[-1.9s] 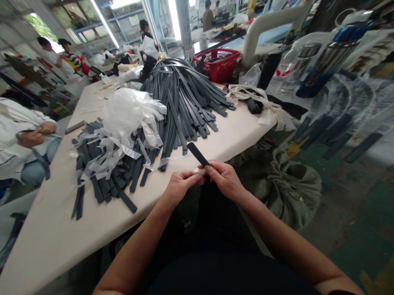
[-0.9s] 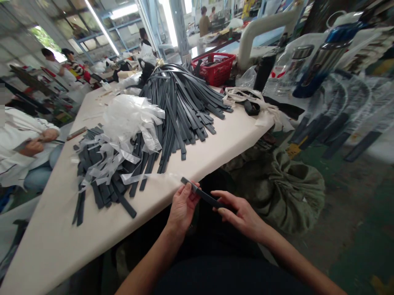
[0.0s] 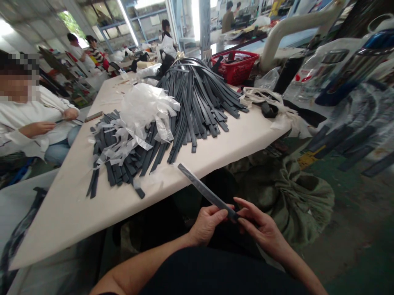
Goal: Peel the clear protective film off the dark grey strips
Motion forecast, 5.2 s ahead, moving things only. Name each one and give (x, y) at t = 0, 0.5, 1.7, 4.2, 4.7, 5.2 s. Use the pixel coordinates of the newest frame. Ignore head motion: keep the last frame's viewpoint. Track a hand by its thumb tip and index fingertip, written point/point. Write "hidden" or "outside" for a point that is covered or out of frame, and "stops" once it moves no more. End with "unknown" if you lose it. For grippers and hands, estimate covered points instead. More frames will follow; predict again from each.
dark grey strip: (217, 202) (216, 202) (235, 191) (256, 201) (263, 206) (243, 211)
clear plastic film sleeve: (185, 170) (191, 178) (214, 146) (249, 184) (262, 204) (243, 211)
left hand: (227, 210)/(232, 208) (232, 214)/(238, 212) (229, 164)/(229, 168) (275, 238)/(268, 245) (257, 169)/(257, 170) (228, 142)/(226, 140)
right hand: (241, 220)/(234, 202) (246, 220)/(238, 203) (242, 210)/(239, 220) unknown

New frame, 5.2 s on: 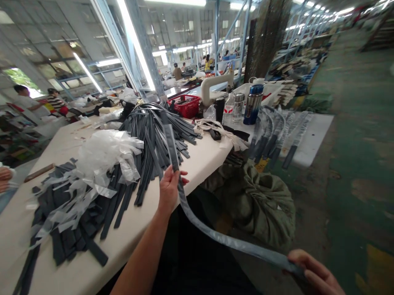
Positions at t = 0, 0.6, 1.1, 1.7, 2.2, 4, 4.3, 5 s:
dark grey strip: (208, 232) (221, 284) (221, 268) (232, 229) (266, 260) hidden hidden hidden
clear plastic film sleeve: (208, 232) (221, 284) (221, 268) (229, 236) (265, 263) hidden hidden hidden
left hand: (181, 170)/(181, 168) (195, 236)/(196, 234) (208, 242)/(214, 242) (236, 226)/(239, 230) (209, 211)/(208, 203) (198, 234)/(200, 228) unknown
right hand: (300, 262)/(291, 262) (328, 282)/(293, 271) (251, 199)/(243, 200) (254, 198)/(247, 200) (269, 249)/(267, 255) (287, 160)/(286, 161) (273, 161)/(272, 158) (243, 204)/(239, 198)

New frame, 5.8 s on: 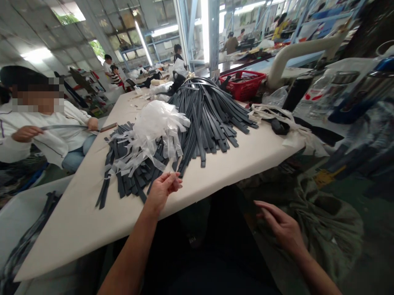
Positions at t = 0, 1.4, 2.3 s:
dark grey strip: hidden (206, 137) (240, 182)
clear plastic film sleeve: (171, 164) (183, 183) (187, 177)
left hand: (175, 174)/(178, 175) (190, 189)/(191, 191) (198, 190)/(197, 192)
right hand: (263, 209)/(255, 204) (214, 162)/(213, 167) (233, 219)/(232, 221)

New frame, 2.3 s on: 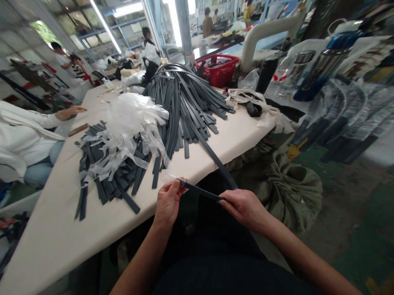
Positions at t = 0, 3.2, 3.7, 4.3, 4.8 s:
dark grey strip: (220, 166) (221, 183) (229, 193) (229, 193) (234, 196)
clear plastic film sleeve: (168, 170) (205, 161) (225, 187) (227, 190) (234, 196)
left hand: (181, 181)/(181, 183) (220, 181)/(220, 176) (220, 169)/(223, 170) (230, 181)/(231, 180) (231, 184)/(229, 181)

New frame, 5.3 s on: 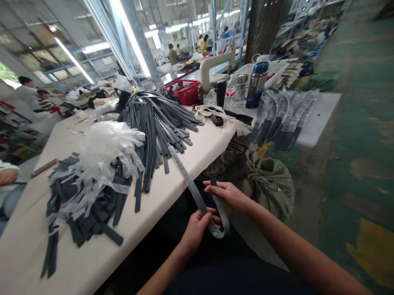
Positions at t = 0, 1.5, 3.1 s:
dark grey strip: (212, 229) (230, 210) hidden
clear plastic film sleeve: (212, 229) (231, 212) hidden
left hand: (213, 212)/(215, 212) (225, 192)/(226, 184) unknown
right hand: (209, 186)/(206, 192) (215, 182)/(205, 189) (346, 76)/(335, 72)

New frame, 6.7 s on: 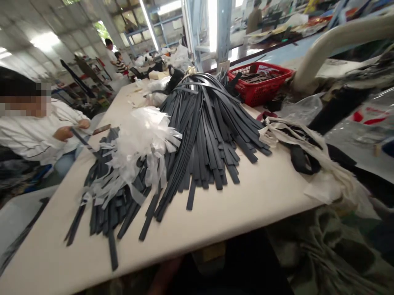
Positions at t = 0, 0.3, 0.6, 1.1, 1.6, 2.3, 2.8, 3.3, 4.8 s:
clear plastic film sleeve: hidden hidden (125, 194) (138, 211) (141, 239) (147, 208) (139, 220) (124, 210) (86, 113)

